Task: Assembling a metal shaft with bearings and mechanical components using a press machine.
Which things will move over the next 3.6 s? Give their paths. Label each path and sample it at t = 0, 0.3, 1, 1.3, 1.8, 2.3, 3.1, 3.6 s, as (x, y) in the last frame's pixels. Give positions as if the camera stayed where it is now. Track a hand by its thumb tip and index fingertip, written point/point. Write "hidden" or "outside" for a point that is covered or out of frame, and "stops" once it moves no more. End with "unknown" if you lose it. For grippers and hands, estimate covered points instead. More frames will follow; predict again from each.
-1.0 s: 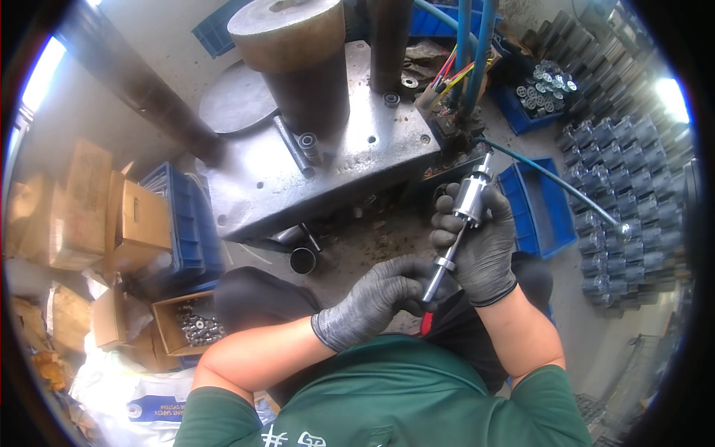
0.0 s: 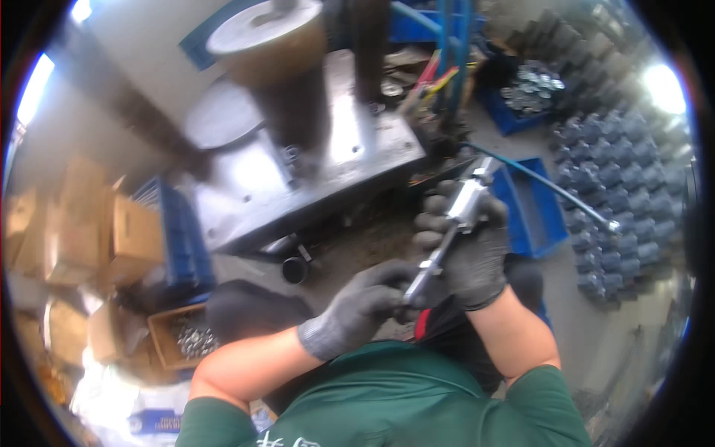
metal rotor shaft with bearings: (456, 223) (393, 238) (396, 230) (398, 224) (405, 217) (410, 227) (408, 227) (410, 232)
left hand: (406, 299)/(425, 278) (359, 276)/(371, 270) (382, 259)/(386, 246) (386, 251)/(391, 235) (384, 240)/(388, 229) (387, 246)/(392, 236) (385, 250)/(388, 238) (384, 253)/(387, 239)
right hand: (493, 196)/(448, 182) (428, 210)/(405, 204) (420, 211)/(415, 214) (443, 192)/(421, 208) (451, 208)/(446, 197) (447, 218)/(439, 207) (443, 202)/(438, 200) (455, 210)/(446, 207)

